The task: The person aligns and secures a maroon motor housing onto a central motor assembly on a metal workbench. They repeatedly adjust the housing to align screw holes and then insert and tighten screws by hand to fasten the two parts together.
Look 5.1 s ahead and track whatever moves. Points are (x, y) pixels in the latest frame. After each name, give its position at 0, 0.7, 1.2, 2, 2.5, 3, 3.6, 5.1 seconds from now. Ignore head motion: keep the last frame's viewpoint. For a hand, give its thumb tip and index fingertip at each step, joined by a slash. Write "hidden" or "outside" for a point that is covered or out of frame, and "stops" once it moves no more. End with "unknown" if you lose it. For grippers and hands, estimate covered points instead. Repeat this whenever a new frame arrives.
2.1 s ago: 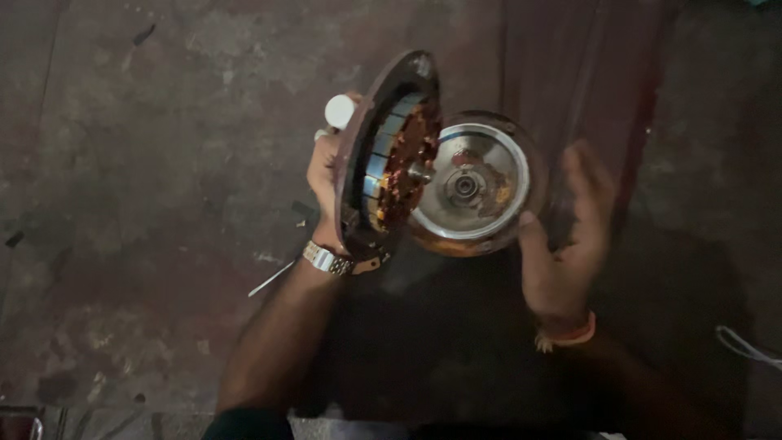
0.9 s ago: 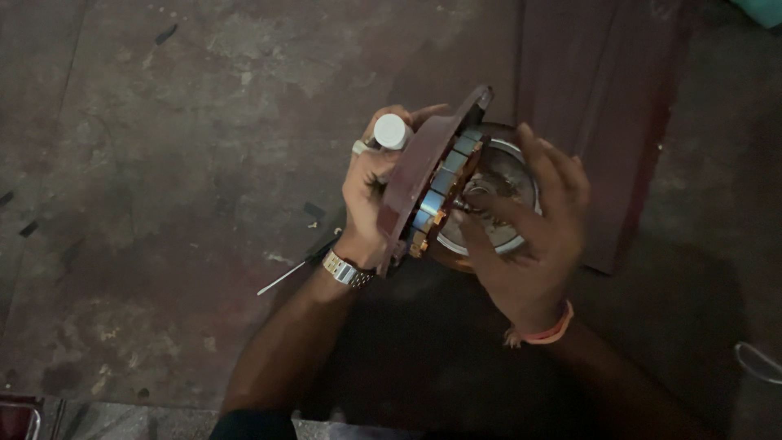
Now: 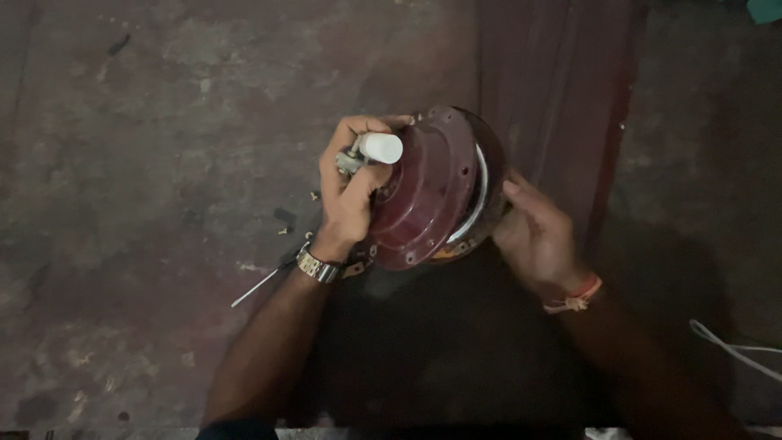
maroon motor housing with stator and white capacitor: (418, 186) (369, 170) (403, 169) (401, 164) (386, 164) (370, 162) (380, 166) (379, 167)
round motor bottom cover with silver rotor ring: (462, 191) (412, 172) (454, 165) (456, 199) (439, 184) (424, 172) (433, 181) (430, 184)
left hand: (380, 170)/(387, 130) (333, 147)/(334, 115) (363, 155)/(356, 119) (358, 146)/(353, 115) (338, 130)/(336, 113) (323, 130)/(322, 113) (333, 145)/(330, 119) (339, 136)/(339, 116)
right hand: (514, 182)/(473, 164) (443, 169)/(407, 155) (437, 133)/(391, 120) (441, 129)/(388, 116) (441, 140)/(390, 127) (436, 153)/(391, 141) (430, 149)/(380, 134) (409, 175)/(436, 146)

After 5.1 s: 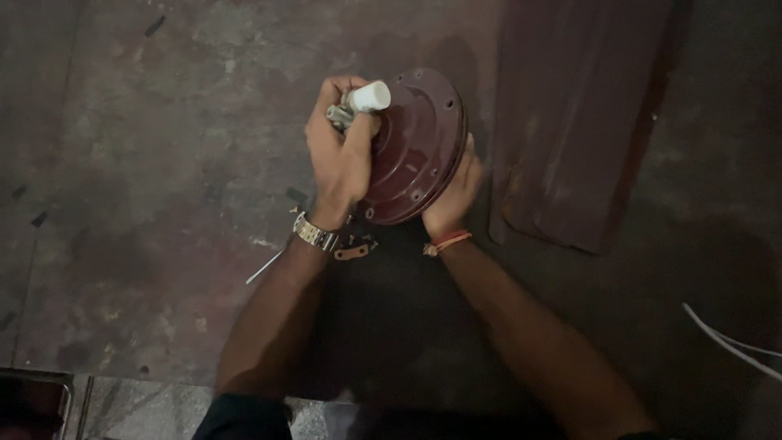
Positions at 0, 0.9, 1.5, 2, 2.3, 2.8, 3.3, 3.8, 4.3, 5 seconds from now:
maroon motor housing with stator and white capacitor: (403, 147) (424, 152) (427, 147) (408, 152) (421, 151) (424, 149) (429, 145) (436, 144) (431, 134) (434, 127)
left hand: (367, 111)/(369, 91) (406, 116)/(395, 90) (413, 121)/(403, 87) (440, 133)/(429, 98) (442, 135)/(431, 88) (342, 92)/(340, 85) (373, 96)/(372, 127) (377, 92)/(371, 127) (376, 91)/(368, 122) (387, 84)/(370, 116)
right hand: (432, 158)/(463, 131) (483, 168)/(456, 161) (472, 177)/(466, 169) (465, 76)/(507, 36) (464, 84)/(462, 73) (467, 84)/(460, 83) (462, 71)/(474, 100) (471, 80)/(484, 105) (488, 94)/(483, 100) (488, 101)/(478, 109)

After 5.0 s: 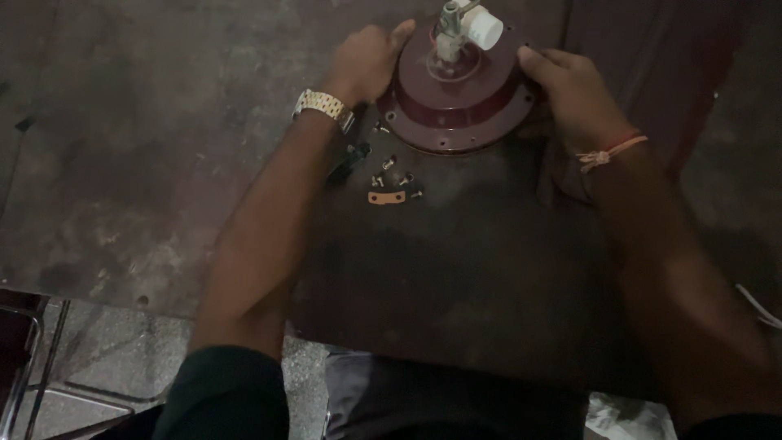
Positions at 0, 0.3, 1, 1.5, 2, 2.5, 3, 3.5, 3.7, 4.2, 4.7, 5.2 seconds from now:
maroon motor housing with stator and white capacitor: (457, 83) (460, 86) (473, 97) (477, 101) (474, 103) (471, 104) (461, 96) (467, 92) (467, 93) (469, 92) (463, 95) (460, 99)
left hand: (409, 25)/(385, 63) (400, 36)/(380, 32) (473, 73)/(470, 9) (470, 70)/(459, 25) (471, 73)/(459, 42) (463, 66)/(443, 19) (438, 160)/(457, 139) (439, 164)/(463, 144) (444, 161)/(463, 146) (450, 166)/(448, 145) (449, 165)/(444, 140) (450, 172)/(447, 133)
right hand: (527, 55)/(511, 65) (529, 52)/(517, 69) (463, 206)/(558, 85) (473, 158)/(543, 71) (471, 156)/(538, 79) (471, 151)/(533, 80) (477, 149)/(534, 80) (483, 149)/(537, 76) (479, 150)/(537, 74) (477, 153)/(541, 70) (471, 176)/(490, 143) (479, 169)/(491, 148)

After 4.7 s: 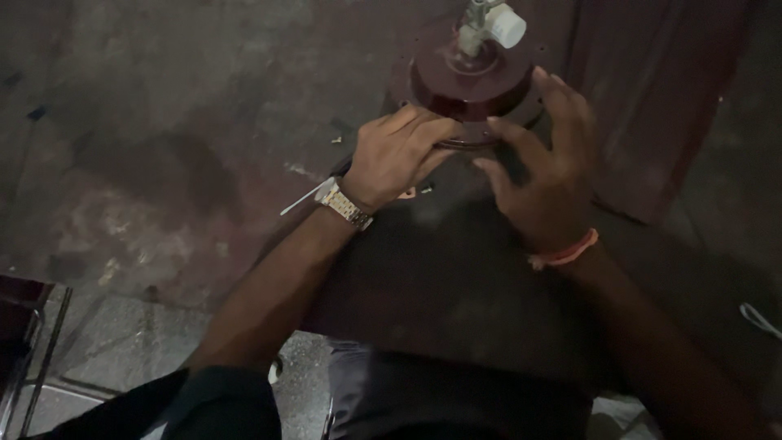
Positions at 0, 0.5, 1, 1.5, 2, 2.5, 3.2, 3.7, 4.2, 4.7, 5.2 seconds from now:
left hand: (454, 149)/(451, 122) (456, 155)/(453, 114) (454, 157)/(455, 116) (456, 155)/(460, 113) (456, 155)/(461, 117) (460, 154)/(463, 118) (458, 154)/(454, 138) (459, 156)/(452, 144) (466, 164)/(464, 138) (464, 155)/(462, 139) (468, 156)/(467, 142)
right hand: (477, 160)/(496, 125) (484, 153)/(497, 131) (501, 145)/(500, 127) (493, 150)/(500, 130) (497, 147)/(503, 129) (503, 144)/(501, 129) (508, 142)/(504, 131) (508, 142)/(507, 130) (488, 174)/(492, 167) (496, 163)/(495, 159) (520, 150)/(518, 135)

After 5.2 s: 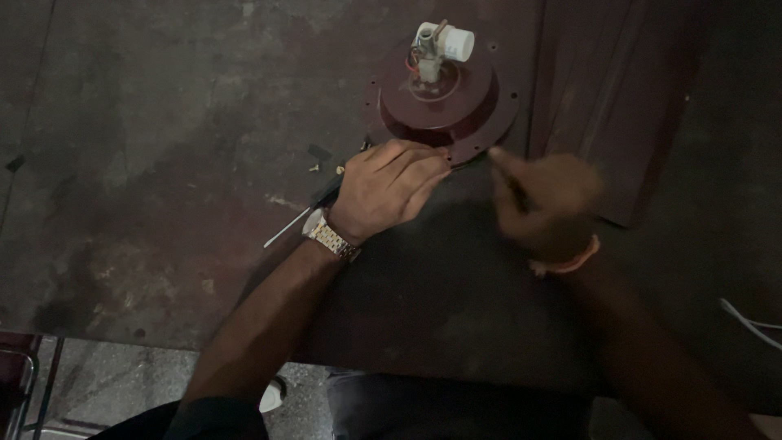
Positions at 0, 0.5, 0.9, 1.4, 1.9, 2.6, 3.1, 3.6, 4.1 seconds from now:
left hand: (444, 174)/(440, 161) (448, 176)/(445, 161) (452, 175)/(452, 157) (455, 175)/(453, 154) (396, 163)/(396, 134) (415, 169)/(412, 137) (417, 174)/(427, 155) (411, 176)/(424, 153) (417, 175)/(435, 158)
right hand: (493, 164)/(489, 150) (510, 135)/(493, 124) (492, 138)/(497, 108) (463, 166)/(504, 101) (462, 166)/(508, 96) (461, 167)/(506, 104) (474, 157)/(480, 139) (502, 158)/(536, 87) (482, 125)/(500, 94)

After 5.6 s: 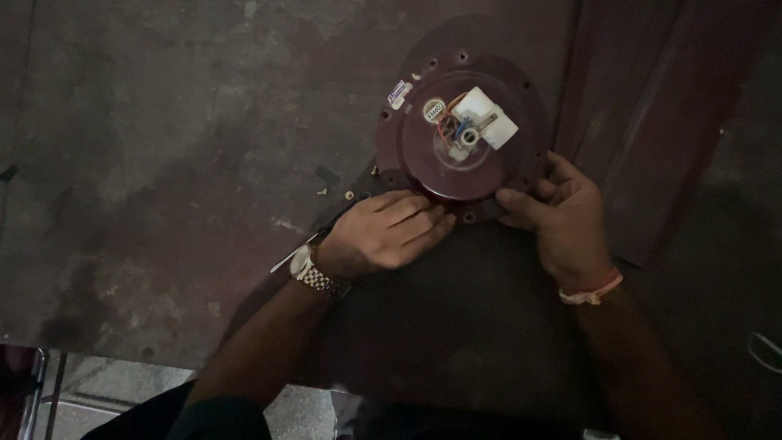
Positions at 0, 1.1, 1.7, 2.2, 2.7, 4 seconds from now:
maroon motor housing with stator and white capacitor: (461, 138) (458, 143) (449, 142) (437, 141) (443, 138) (430, 128)
left hand: (431, 227)/(449, 216) (384, 123)/(390, 114) (375, 115)/(377, 114) (371, 112)/(371, 123) (371, 107)/(373, 114) (362, 97)/(358, 109)
right hand: (505, 188)/(525, 147) (504, 191)/(528, 152) (519, 104)/(509, 130) (503, 104)/(531, 111) (504, 105)/(505, 138) (498, 94)/(508, 130)

